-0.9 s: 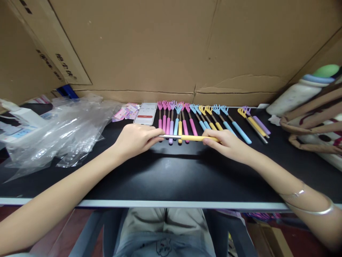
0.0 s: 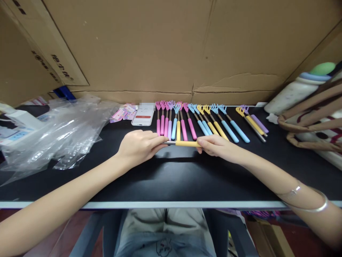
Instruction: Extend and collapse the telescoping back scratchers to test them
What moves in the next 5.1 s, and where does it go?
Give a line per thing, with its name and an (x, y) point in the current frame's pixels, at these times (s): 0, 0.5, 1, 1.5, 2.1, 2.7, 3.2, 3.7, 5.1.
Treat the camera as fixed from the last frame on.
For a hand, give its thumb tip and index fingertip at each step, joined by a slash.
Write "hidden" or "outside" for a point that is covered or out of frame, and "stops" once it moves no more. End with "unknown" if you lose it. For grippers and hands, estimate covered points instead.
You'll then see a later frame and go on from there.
left hand: (166, 144)/(165, 139) (169, 145)/(166, 140) (166, 142)/(162, 138) (167, 145)/(165, 141) (169, 148)/(167, 143) (164, 140)/(159, 137) (161, 139)/(156, 139) (163, 142)/(160, 140) (167, 145)/(166, 142)
right hand: (196, 140)/(200, 154) (196, 140)/(196, 153) (196, 144)/(196, 144) (195, 143)/(193, 153) (194, 143)/(191, 158) (198, 142)/(194, 151) (200, 140)/(198, 142) (200, 139)/(198, 143) (194, 147)/(195, 146)

